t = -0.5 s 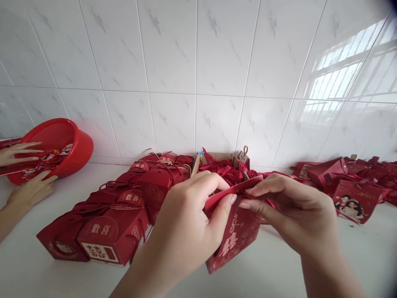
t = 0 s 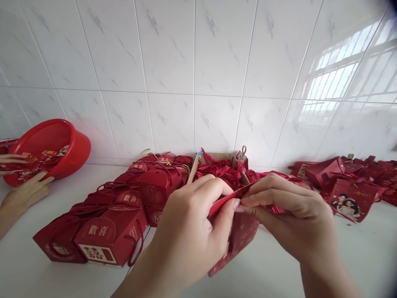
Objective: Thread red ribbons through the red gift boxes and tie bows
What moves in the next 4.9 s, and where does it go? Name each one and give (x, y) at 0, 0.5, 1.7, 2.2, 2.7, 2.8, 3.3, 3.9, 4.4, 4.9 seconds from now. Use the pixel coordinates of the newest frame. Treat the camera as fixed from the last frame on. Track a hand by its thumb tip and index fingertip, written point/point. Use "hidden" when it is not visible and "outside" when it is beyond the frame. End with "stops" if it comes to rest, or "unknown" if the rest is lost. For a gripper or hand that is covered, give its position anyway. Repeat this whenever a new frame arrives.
red gift box with gold characters: (236, 228) (239, 229) (244, 222) (240, 217) (250, 219) (253, 220) (252, 226) (251, 229) (229, 236) (232, 249)
short red ribbon: hidden hidden (231, 227) (229, 223) (239, 220) (246, 225) hidden hidden hidden (270, 255)
left hand: (228, 199)/(232, 210) (228, 199)/(233, 209) (227, 194)/(233, 197) (227, 192)/(234, 196) (233, 198)/(241, 204) (234, 199)/(242, 207) (235, 202)/(244, 211) (232, 201)/(240, 210) (226, 213)/(228, 220) (242, 212)/(259, 203)
right hand: (244, 201)/(243, 210) (237, 206)/(243, 208) (241, 195)/(249, 195) (240, 193)/(248, 194) (247, 196)/(259, 194) (249, 199)/(263, 195) (252, 203)/(263, 205) (256, 210)/(267, 212) (269, 219)/(274, 220) (269, 241)/(277, 224)

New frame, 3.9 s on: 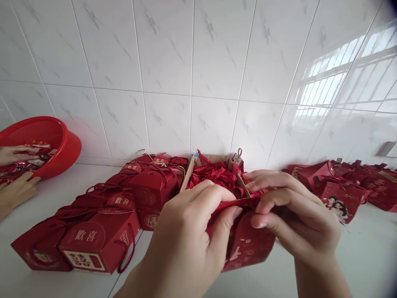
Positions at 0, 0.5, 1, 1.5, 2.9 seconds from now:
red gift box with gold characters: (247, 235) (224, 240) (226, 254) stops
short red ribbon: hidden hidden (265, 261) (254, 256) (230, 194)
left hand: (227, 205)/(235, 215) (221, 217)/(224, 224) (238, 217)/(255, 208) (243, 229)/(258, 234) (223, 187)/(227, 194)
right hand: (252, 214)/(262, 217) (264, 224)/(269, 225) (265, 246)/(273, 229) (259, 243)/(268, 226) (239, 189)/(230, 187)

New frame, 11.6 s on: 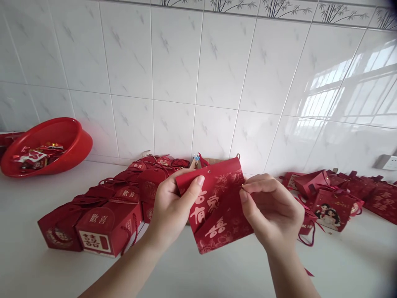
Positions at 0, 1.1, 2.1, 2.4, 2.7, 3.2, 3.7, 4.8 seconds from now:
red gift box with gold characters: (218, 207) (220, 196) (236, 206) (239, 206) (237, 211) (220, 233) (230, 239) (225, 231)
short red ribbon: (228, 205) (219, 218) (209, 190) (211, 197) (202, 181) (201, 191) (217, 199) (210, 214)
small gold fastener: (243, 186) (226, 193) hidden hidden hidden (214, 212) (238, 222) (227, 221)
left hand: (202, 177)/(202, 178) (215, 198)/(227, 197) (207, 195)/(204, 193) (208, 202)/(201, 211) (193, 183)/(189, 185) (192, 176)/(191, 175) (200, 187)/(203, 181) (221, 209)/(227, 207)
right hand: (244, 193)/(246, 195) (231, 196)/(238, 182) (239, 183)/(250, 188) (243, 181)/(254, 186) (238, 185)/(249, 189) (220, 219)/(228, 214) (239, 227)/(248, 223) (230, 226)/(241, 227)

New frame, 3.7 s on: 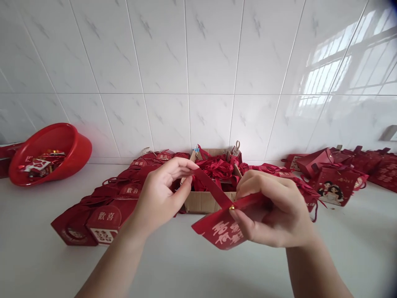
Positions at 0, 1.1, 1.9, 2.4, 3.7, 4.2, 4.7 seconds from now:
red gift box with gold characters: (226, 224) (221, 218) (233, 215) (234, 200) (215, 175) (215, 175) (222, 179)
short red ribbon: (212, 188) (205, 202) (210, 215) (207, 197) (221, 226) (221, 221) (215, 204)
small gold fastener: (233, 208) (222, 208) (227, 206) hidden hidden hidden hidden
left hand: (195, 178)/(198, 171) (215, 197)/(221, 195) (217, 212)/(225, 206) (208, 192)/(219, 188) (207, 202)/(229, 208) (205, 197)/(232, 205) (209, 190)/(228, 191)
right hand: (234, 212)/(242, 208) (227, 212)/(235, 213) (230, 211)/(241, 212) (227, 194)/(236, 173) (232, 202)/(218, 196) (233, 202)/(220, 197) (233, 189)/(219, 183)

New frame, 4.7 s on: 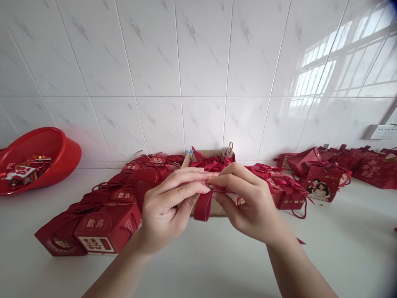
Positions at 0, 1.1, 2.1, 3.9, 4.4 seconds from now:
red gift box with gold characters: (210, 182) (204, 183) (203, 224) (211, 240) (207, 249)
short red ribbon: (203, 206) (195, 190) (205, 186) (210, 200) (203, 206)
left hand: (198, 193)/(214, 194) (196, 188)/(204, 174) (196, 203)/(193, 180) (219, 214)/(214, 213) unknown
right hand: (221, 191)/(207, 186) (215, 186)/(204, 187) (208, 202)/(210, 190) (211, 198)/(212, 194) (206, 203)/(206, 203)

